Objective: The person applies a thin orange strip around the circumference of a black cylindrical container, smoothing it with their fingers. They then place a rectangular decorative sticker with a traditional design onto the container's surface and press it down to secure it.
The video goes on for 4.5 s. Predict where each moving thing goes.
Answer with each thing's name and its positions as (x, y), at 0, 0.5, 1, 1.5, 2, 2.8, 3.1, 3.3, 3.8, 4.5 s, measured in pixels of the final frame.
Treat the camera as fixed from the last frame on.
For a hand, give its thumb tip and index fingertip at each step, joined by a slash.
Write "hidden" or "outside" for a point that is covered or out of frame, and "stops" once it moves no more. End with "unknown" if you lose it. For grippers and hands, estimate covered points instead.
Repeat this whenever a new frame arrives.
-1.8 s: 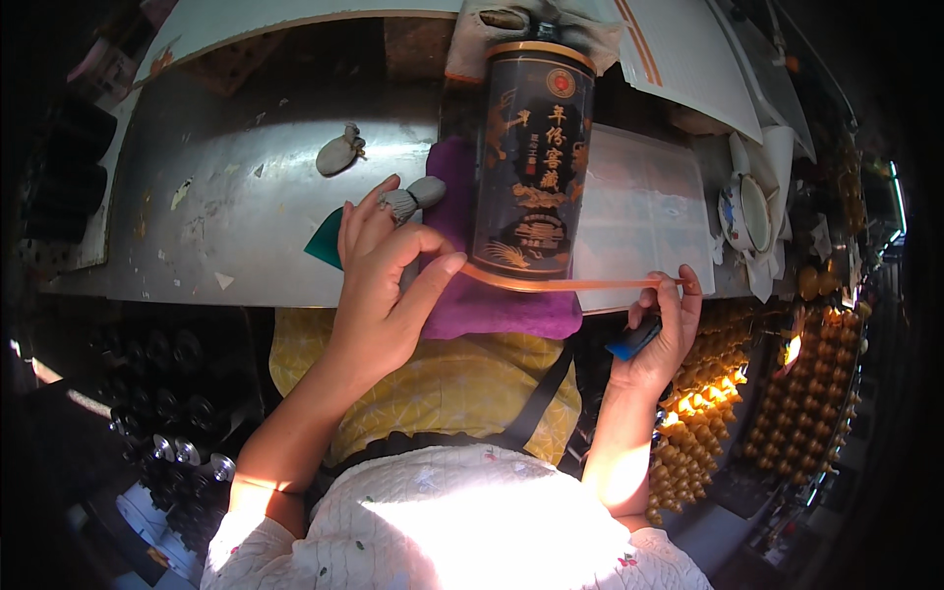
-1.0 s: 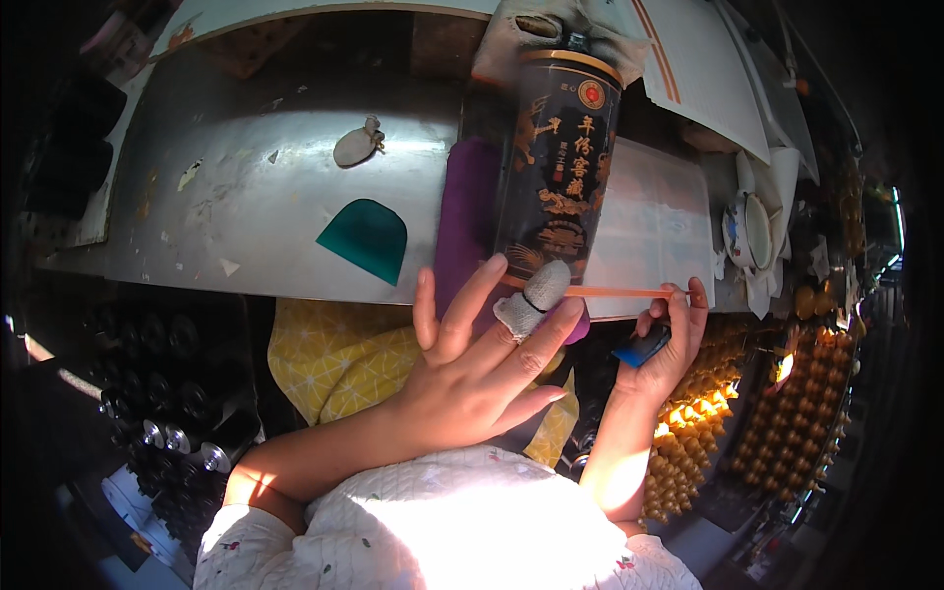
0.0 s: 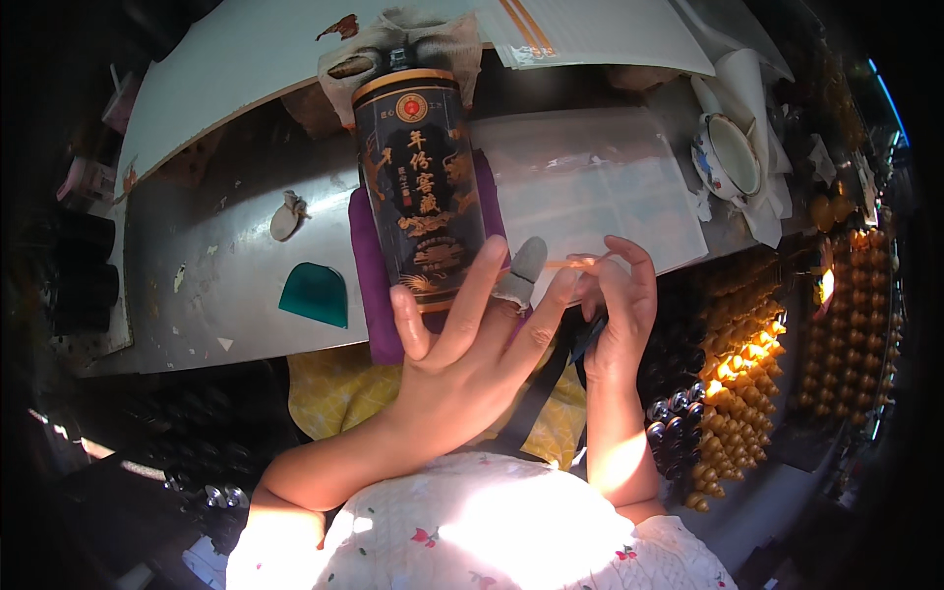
thin orange strip: (494, 288) (457, 301) (441, 314) (463, 308) (461, 303) (469, 300) (450, 306) (438, 311) stops
blue scraper: (587, 336) (547, 350) (531, 423) (564, 374) (543, 357) (537, 356) (523, 360) (519, 365) (527, 370) hidden
left hand: (514, 334)/(548, 273) (434, 314)/(347, 212) (439, 367)/(363, 287) (446, 366)/(384, 292) (459, 371)/(421, 319) (446, 297)/(424, 213) (429, 302)/(376, 218) (415, 306)/(351, 228) (426, 371)/(353, 292) (472, 393)/(413, 322)
right hand: (609, 261)/(615, 242) (547, 280)/(560, 259) (528, 361)/(572, 339) (576, 293)/(594, 267) (547, 265)/(549, 241) (540, 277)/(569, 247) (522, 281)/(550, 249) (511, 291)/(530, 257) (504, 284)/(491, 266) (502, 312)/(486, 262)

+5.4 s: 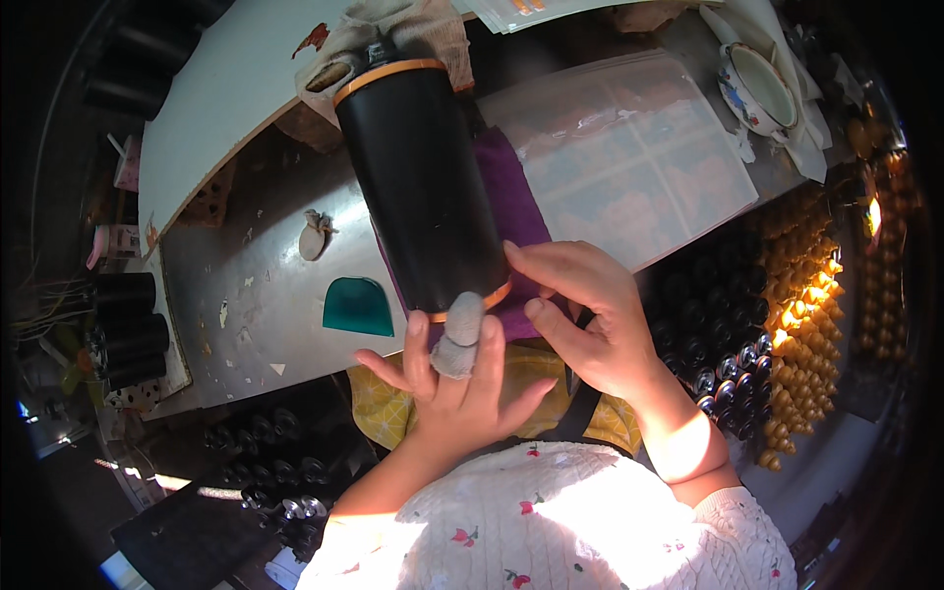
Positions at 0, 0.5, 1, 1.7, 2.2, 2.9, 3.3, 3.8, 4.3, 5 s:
thin orange strip: (491, 298) (470, 308) (453, 317) (462, 314) (454, 317) (473, 312) (461, 315) stops
blue scraper: hidden hidden (563, 373) hidden hidden (530, 392) (528, 393) (530, 399) (533, 395) (537, 387)
left hand: (542, 378)/(494, 313) (480, 298)/(377, 223) (478, 302)/(371, 226) (469, 311)/(365, 225) (477, 339)/(369, 240) (458, 312)/(381, 231) (448, 310)/(376, 229) (450, 303)/(372, 227) stops
right hand: (539, 305)/(517, 251) (532, 313)/(520, 244) (500, 298)/(508, 221) (505, 317)/(513, 286) (496, 321)/(506, 310) (496, 311)/(518, 276) (481, 312)/(514, 265) (483, 313)/(512, 262) (486, 304)/(510, 262) (496, 293)/(510, 265)

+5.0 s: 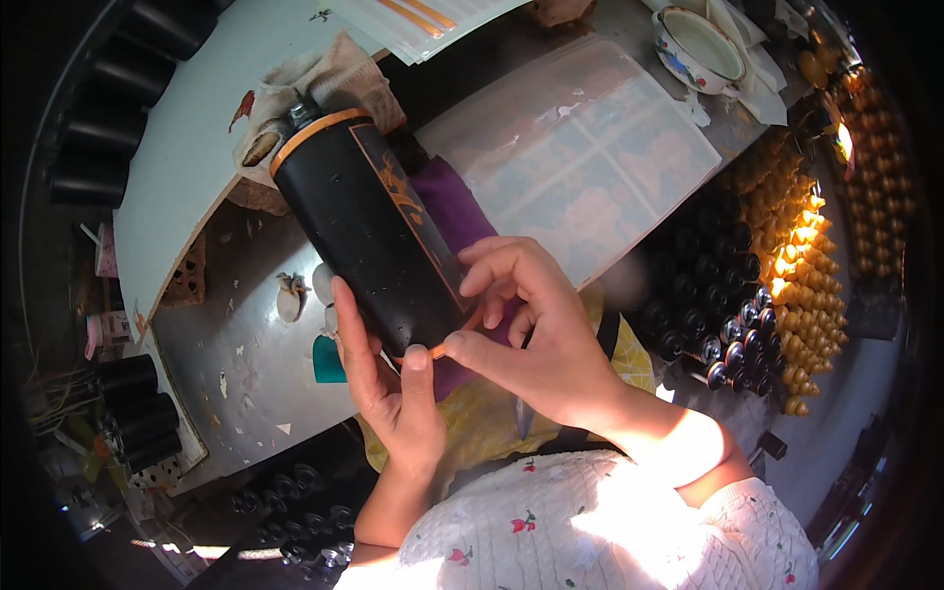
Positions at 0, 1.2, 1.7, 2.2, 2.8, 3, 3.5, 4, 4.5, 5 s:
black bottle with gold label and orange band: (378, 233) (373, 236) (373, 236) (373, 236) (373, 236) (373, 236) (367, 236) (362, 236) stops
thin orange strip: (437, 351) (450, 335) (443, 334) (439, 337) (437, 342) (437, 342) (427, 352) (429, 349) (431, 350) (419, 354)
blue scraper: (524, 409) (547, 392) (540, 398) (540, 400) (566, 364) (618, 224) (476, 322) (494, 319) (498, 314) (498, 310)
left hand: (416, 345)/(336, 283) (503, 394)/(430, 380) (489, 375)/(453, 338) (487, 383)/(426, 340) (475, 376)/(447, 350) (439, 359)/(333, 327) (444, 328)/(344, 258) (450, 328)/(329, 262) (438, 329)/(338, 267) (433, 349)/(326, 283)
right hand: (465, 326)/(472, 295) (508, 288)/(471, 239) (503, 301)/(462, 262) (492, 305)/(463, 258) (554, 239)/(520, 213) (663, 200)/(632, 175) (472, 336)/(473, 286) (488, 323)/(491, 278) (494, 322)/(494, 281) (494, 319)/(498, 279)

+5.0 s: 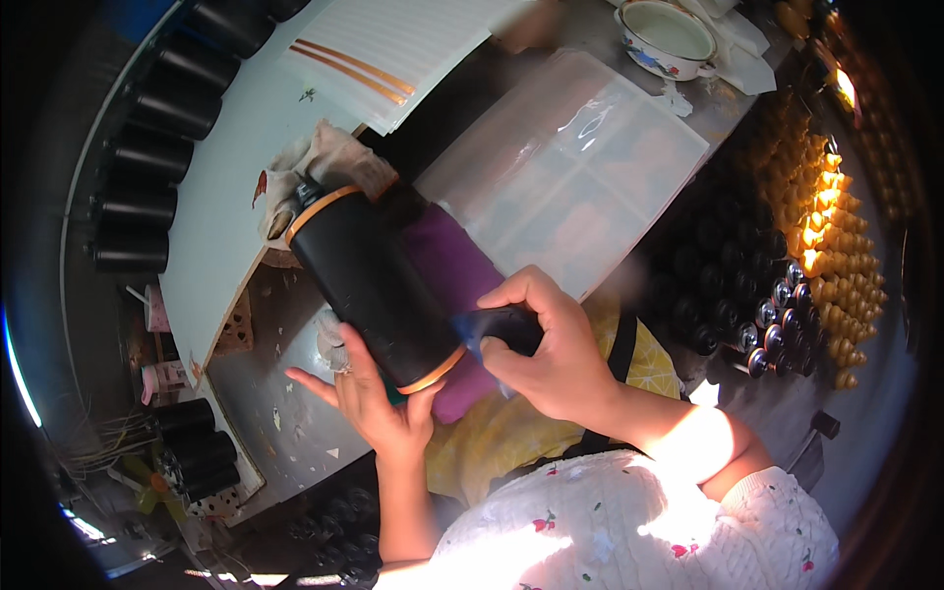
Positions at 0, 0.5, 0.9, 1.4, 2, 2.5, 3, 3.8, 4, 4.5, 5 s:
black bottle with gold label and orange band: (375, 288) (378, 289) (388, 302) (756, 305) (669, 350) hidden hidden hidden hidden hidden hidden
thin orange strip: (435, 376) (436, 376) (462, 391) hidden hidden hidden hidden hidden hidden hidden hidden
blue scraper: (497, 332) (499, 333) (527, 289) hidden hidden hidden hidden hidden hidden hidden (612, 329)
black cylindrical bottle: (202, 454) (202, 454) (202, 454) (202, 454) (202, 454) (202, 454) (206, 454) (331, 346) (390, 281) stops
left hand: (450, 371)/(353, 323) (420, 410)/(330, 325) (430, 330)/(318, 271) (454, 403)/(279, 302) (410, 329)/(303, 264) (327, 370)/(239, 366) (213, 434)/(217, 477) (323, 393)/(307, 314) (407, 309)/(341, 268) (473, 362)/(358, 308) (448, 355)/(349, 314)
right hand: (495, 341)/(494, 305) (499, 339)/(495, 306) (471, 217)/(461, 216) (799, 363)/(820, 317) (665, 366)/(678, 361) (695, 269)/(705, 256) (670, 225)/(675, 210) (473, 367)/(416, 291) (458, 323)/(420, 236) (586, 309)/(568, 289) (571, 281)/(577, 271)

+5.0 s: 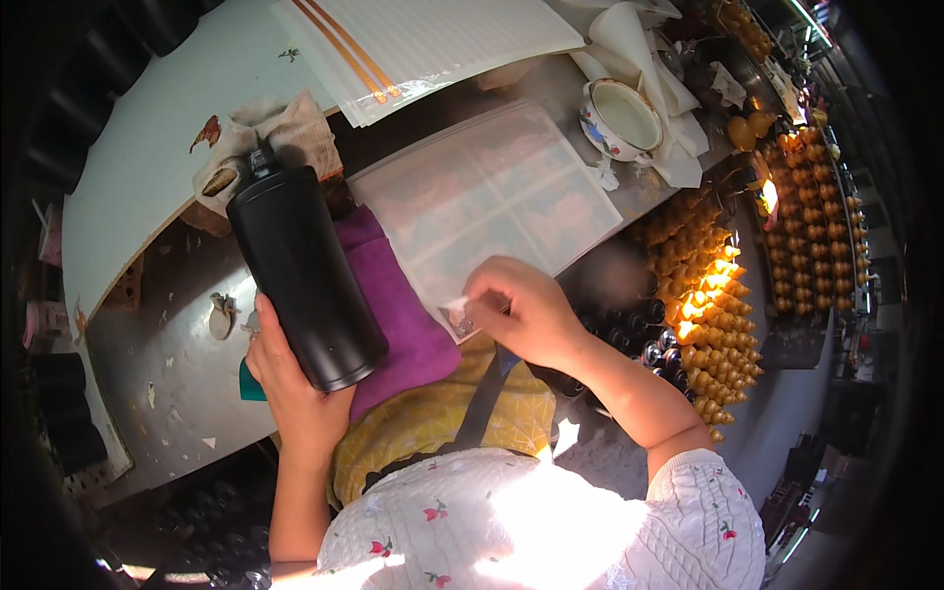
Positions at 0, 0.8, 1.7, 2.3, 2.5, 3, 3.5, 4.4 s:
blue scraper: (506, 358) (706, 131) (577, 276) (634, 173) (642, 157) (624, 188) (551, 300) hidden
black cylindrical bottle: (307, 277) (309, 274) (303, 273) (308, 278) (318, 273) (314, 271) (306, 274) (272, 275)
translucent white cover sheet: (484, 209) (625, 108) (680, 112) stops
rectangular decorative sticker: hidden (564, 217) (559, 221) (606, 136) (612, 130) (623, 109) (511, 253) (335, 361)
left hand: (343, 358)/(258, 298) (352, 356)/(263, 297) (349, 356)/(251, 303) (366, 358)/(265, 282) (366, 357)/(269, 279) (379, 370)/(266, 280) (394, 365)/(253, 279) (256, 377)/(241, 358)
right hand: (475, 309)/(482, 302) (696, 84)/(695, 80) (594, 232)/(599, 241) (649, 127)/(653, 118) (633, 122)/(641, 124) (652, 100)/(653, 97) (514, 190)/(513, 180) (373, 319)/(375, 313)

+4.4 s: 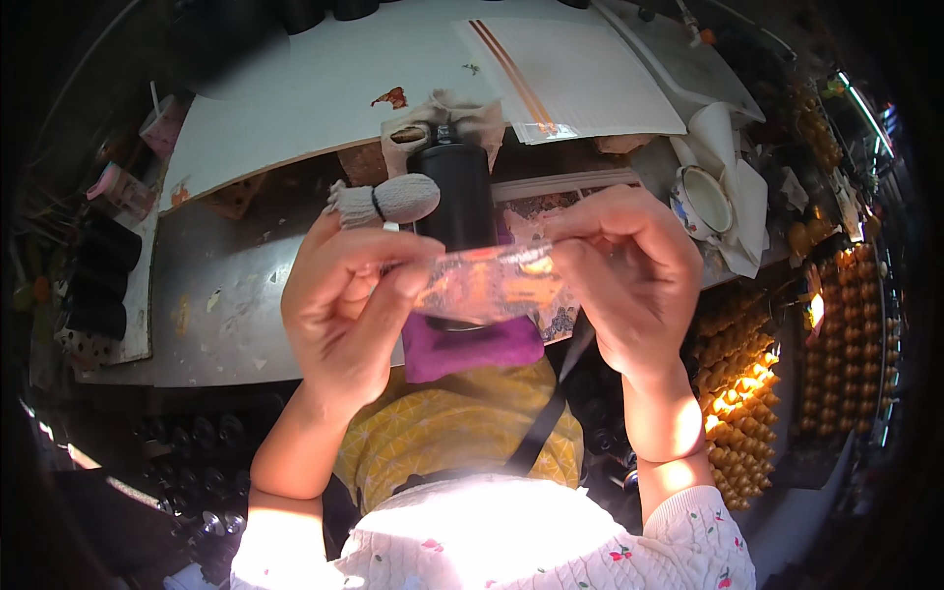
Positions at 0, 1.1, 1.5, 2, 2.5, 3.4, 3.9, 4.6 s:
blue scraper: hidden (520, 241) (519, 241) (522, 239) (537, 251) (526, 302) hidden hidden
black cylindrical bottle: (454, 206) (454, 206) (454, 206) (454, 206) (454, 206) (451, 228) (453, 227) (452, 244)
rectangular decorative sticker: (487, 283) (455, 245) (456, 245) (461, 245) (467, 250) (446, 245) stops
left hand: (423, 268)/(422, 247) (402, 189)/(402, 210) (400, 184)/(403, 207) (420, 188)/(405, 192) (412, 220)/(401, 189) (432, 297)/(389, 215) (451, 282)/(388, 194) (415, 293)/(392, 222)
right hand: (551, 243)/(560, 235) (491, 167)/(491, 179) (493, 166)/(491, 176) (495, 170)/(495, 176) (503, 180)/(503, 180) (480, 308)/(494, 195) (456, 294)/(491, 174) (504, 283)/(519, 206)

